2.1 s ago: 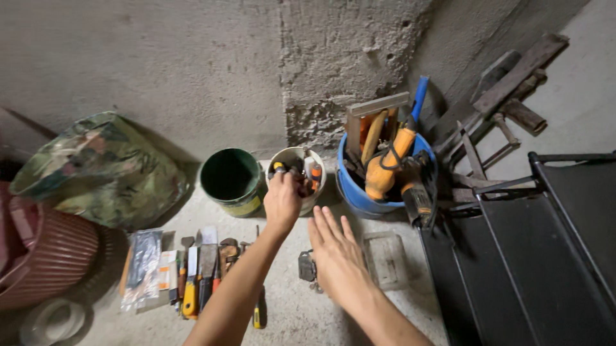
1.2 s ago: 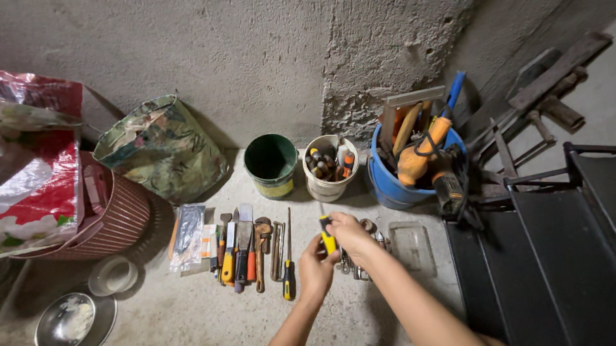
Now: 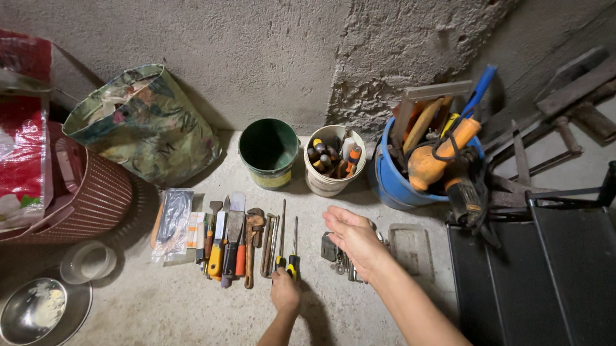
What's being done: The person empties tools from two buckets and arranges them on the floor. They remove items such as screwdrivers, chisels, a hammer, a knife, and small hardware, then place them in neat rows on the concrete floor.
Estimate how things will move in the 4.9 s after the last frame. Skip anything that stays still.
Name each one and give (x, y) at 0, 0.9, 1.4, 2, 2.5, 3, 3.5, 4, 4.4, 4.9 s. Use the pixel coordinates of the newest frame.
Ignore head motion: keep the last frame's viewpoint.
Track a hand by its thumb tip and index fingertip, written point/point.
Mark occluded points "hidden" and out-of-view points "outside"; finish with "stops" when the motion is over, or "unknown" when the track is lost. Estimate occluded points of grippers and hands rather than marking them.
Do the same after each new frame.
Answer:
dark-handled screwdriver: hidden hidden hidden hidden (288, 175) (347, 213) (311, 249) (306, 257) (319, 262) (319, 262)
left hand: (291, 281)/(284, 274) (309, 201)/(308, 187) (320, 159)/(324, 142) (323, 145)/(321, 134) (285, 175)/(277, 173) (326, 245)/(327, 234) (313, 274)/(308, 266) (305, 277)/(300, 271) (294, 240)/(289, 220) (268, 188)/(270, 164)
right hand: (333, 220)/(329, 209) (380, 182)/(358, 178) (387, 179)/(363, 177) (378, 181)/(355, 181) (351, 188)/(342, 186) (337, 217)/(338, 208) (347, 212)/(343, 205) (346, 201)/(330, 203) (348, 192)/(323, 196) (343, 190)/(316, 193)

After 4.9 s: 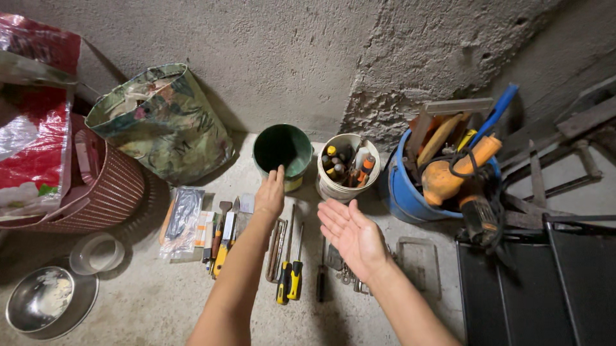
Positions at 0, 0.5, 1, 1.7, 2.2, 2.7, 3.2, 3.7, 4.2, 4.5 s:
green bucket with yellow label: (283, 157) (273, 158) (213, 169) (69, 307) (93, 299) (104, 291) (102, 284) stops
left hand: (276, 191)/(280, 168) (268, 188)/(268, 187) (222, 198)/(223, 198) (111, 321)/(113, 327) (131, 312)/(137, 314) (133, 314)/(139, 317) (200, 258)/(172, 222) (317, 227)/(305, 203) (350, 225)/(345, 195) (340, 207)/(348, 180)
right hand: (356, 200)/(327, 201) (347, 199)/(319, 201) (312, 219)/(289, 212) (120, 260)/(120, 246) (116, 267)/(116, 256) (127, 272)/(130, 260) (213, 232)/(213, 221) (391, 222)/(374, 204) (439, 199)/(403, 187) (447, 196)/(407, 184)

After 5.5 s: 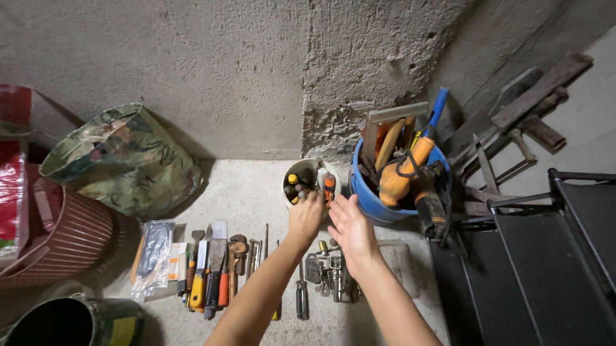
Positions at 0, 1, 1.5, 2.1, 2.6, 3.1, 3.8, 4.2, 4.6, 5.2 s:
grey-green handled screwdriver: hidden (280, 200) (308, 227) (267, 270) (275, 274) (285, 277) stops
left hand: (317, 209)/(317, 202) (270, 202)/(267, 200) (309, 257)/(311, 248) (269, 286)/(261, 284) (274, 283)/(266, 288) (289, 215)/(286, 221) (305, 202)/(300, 204) (319, 211)/(314, 209) (320, 223)/(314, 220) (296, 209)/(298, 203)
right hand: (356, 197)/(339, 197) (328, 212)/(323, 212) (312, 226)/(304, 223) (320, 212)/(305, 216) (320, 210)/(304, 214) (336, 204)/(318, 208) (341, 200)/(322, 202) (331, 208)/(327, 207) (324, 218)/(325, 219) (336, 202)/(332, 197)

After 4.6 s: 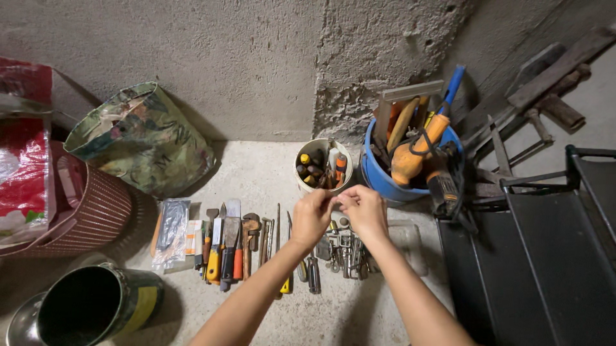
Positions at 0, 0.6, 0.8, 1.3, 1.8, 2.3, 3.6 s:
small black screwdriver with yellow cap: (305, 160) (305, 160) (305, 160) (306, 160) (306, 160) (307, 160) (307, 254)
left hand: (336, 200)/(330, 196) (311, 187)/(314, 182) (298, 176)/(295, 167) (312, 169)/(311, 163) (314, 165)/(312, 167) (297, 165)/(295, 155) (298, 275)/(299, 263)
right hand: (340, 195)/(341, 196) (351, 180)/(348, 175) (362, 177)/(355, 175) (360, 177)/(348, 176) (363, 177)/(348, 178) (347, 177)/(337, 177) (305, 263)/(305, 253)

